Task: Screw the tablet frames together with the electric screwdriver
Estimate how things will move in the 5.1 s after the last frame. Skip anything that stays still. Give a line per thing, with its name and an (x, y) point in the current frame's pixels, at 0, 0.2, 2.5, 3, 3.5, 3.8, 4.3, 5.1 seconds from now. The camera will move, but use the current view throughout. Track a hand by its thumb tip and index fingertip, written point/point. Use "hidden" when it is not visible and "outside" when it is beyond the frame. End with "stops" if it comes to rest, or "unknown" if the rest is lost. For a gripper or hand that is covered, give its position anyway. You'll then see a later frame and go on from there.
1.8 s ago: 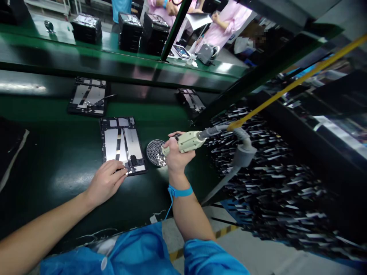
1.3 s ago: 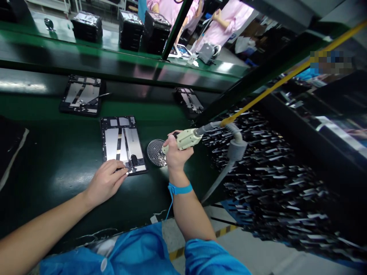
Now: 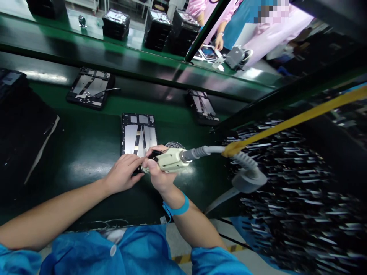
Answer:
pale green electric screwdriver: (171, 160) (175, 159) (174, 153) (189, 151) (191, 144) (187, 142) (188, 144) (193, 146)
black tablet frame with silver battery: (139, 140) (139, 139) (110, 86) stops
black tablet frame with silver battery: (91, 87) (91, 87) hidden hidden (145, 198) (158, 190) (160, 185) (152, 174)
right hand: (147, 160)/(150, 152) (152, 158)/(156, 149) (160, 155)/(168, 159) (178, 149)/(176, 146) (179, 142)/(177, 138) (172, 142)/(173, 139) (173, 143)/(175, 141) (177, 146)/(180, 143)

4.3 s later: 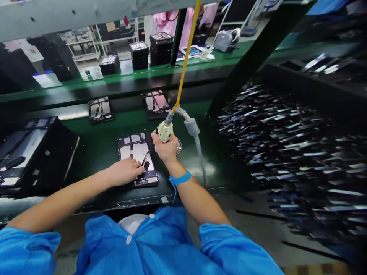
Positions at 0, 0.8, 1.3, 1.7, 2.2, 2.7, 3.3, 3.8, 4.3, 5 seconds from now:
pale green electric screwdriver: (165, 131) (167, 131) (177, 130) (177, 131) (176, 132) (169, 133) (151, 140) (150, 144) (180, 132) (178, 133)
black tablet frame with silver battery: (136, 158) (143, 154) (134, 134) (128, 130) (126, 130) (119, 130) (113, 132) (115, 130) (124, 129) (124, 130)
left hand: (137, 173)/(138, 175) (138, 187)/(142, 182) (137, 162)/(139, 160) stops
right hand: (152, 134)/(156, 133) (153, 134)/(157, 132) (162, 131)/(165, 128) (161, 132)/(164, 130) (161, 133)/(164, 132) (156, 132)/(158, 130) (138, 143)/(141, 137) (134, 147)/(138, 142) (166, 131)/(168, 130) (163, 133)/(167, 132)

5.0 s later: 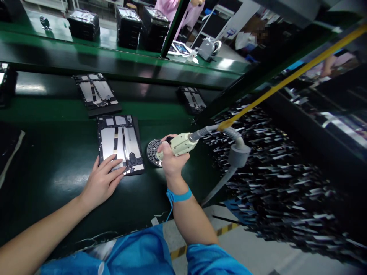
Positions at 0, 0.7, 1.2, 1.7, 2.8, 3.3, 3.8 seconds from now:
pale green electric screwdriver: (182, 144) (148, 156) (143, 159) (141, 161) (161, 154) (160, 155) (170, 148)
black tablet frame with silver battery: (120, 145) (108, 145) (107, 145) (109, 144) (53, 92) stops
black tablet frame with silver battery: (96, 93) (96, 93) (96, 93) (96, 93) (57, 81) (58, 91) (95, 116)
left hand: (119, 175)/(126, 169) (122, 176)/(126, 164) (123, 176)/(127, 164) (122, 175)/(126, 165) (71, 91)/(64, 89) (46, 92)/(38, 94) (68, 114)/(65, 111)
right hand: (162, 141)/(165, 140) (126, 160)/(130, 148) (122, 161)/(126, 150) (118, 164)/(122, 154) (142, 154)/(144, 150) (144, 155)/(144, 152) (156, 147)/(154, 143)

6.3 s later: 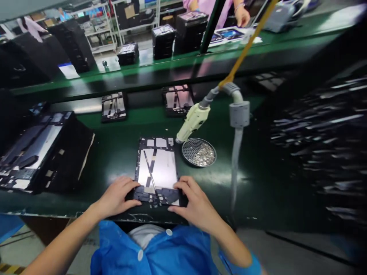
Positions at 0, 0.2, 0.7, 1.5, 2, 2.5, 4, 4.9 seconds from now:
pale green electric screwdriver: (193, 122) (193, 122) (193, 122) (193, 122) (193, 122) (219, 108) (224, 134) (227, 132)
black tablet frame with silver battery: (157, 170) (155, 168) (157, 168) (157, 169) (160, 165) (163, 146) (158, 144) (158, 144)
left hand: (141, 201)/(140, 184) (155, 210)/(155, 190) (153, 202)/(159, 200) (152, 202)/(158, 200) (156, 194)/(158, 188) (163, 169)/(163, 165) (156, 170)/(161, 167) (156, 169)/(161, 167)
right hand: (172, 204)/(173, 187) (171, 205)/(172, 186) (175, 198)/(176, 186) (177, 192)/(177, 184) unknown

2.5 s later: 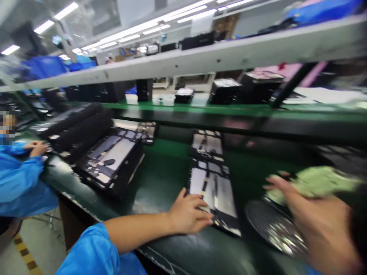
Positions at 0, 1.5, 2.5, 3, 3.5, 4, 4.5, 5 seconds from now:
pale green electric screwdriver: (315, 183) (327, 220) (336, 221) (257, 210) (257, 213) (256, 215) (336, 242) (331, 237)
black tablet frame with silver battery: (213, 195) (207, 190) (207, 190) (204, 188) (204, 187) (205, 186) (207, 190) (207, 190)
left hand: (209, 224)/(208, 217) (201, 220)/(208, 219) (201, 219)/(208, 219) (203, 220)/(211, 219) (204, 220)/(210, 220) (201, 220)/(209, 219) stops
right hand: (268, 174)/(276, 177) (286, 203)/(296, 200) (290, 202)/(300, 201) (226, 202)/(232, 194) unknown

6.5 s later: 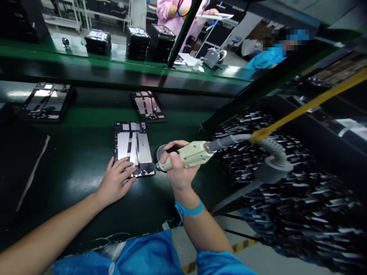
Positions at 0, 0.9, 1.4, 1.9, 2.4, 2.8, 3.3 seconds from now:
pale green electric screwdriver: (190, 155) (158, 162) (156, 163) (152, 166) (186, 165) (178, 163) (173, 161)
black tablet frame with silver battery: (134, 148) (131, 147) (131, 146) (131, 146) (130, 158) (106, 159) (76, 112)
left hand: (132, 177)/(136, 171) (134, 179)/(137, 169) (133, 178)/(137, 170) (132, 178)/(136, 169) (129, 187)/(129, 179) (105, 188)/(105, 179) (80, 129)/(77, 123)
right hand: (170, 151)/(174, 145) (138, 164)/(141, 153) (136, 165)/(139, 154) (131, 169)/(136, 156) (163, 165)/(163, 155) (158, 163)/(162, 154) (158, 162)/(158, 156)

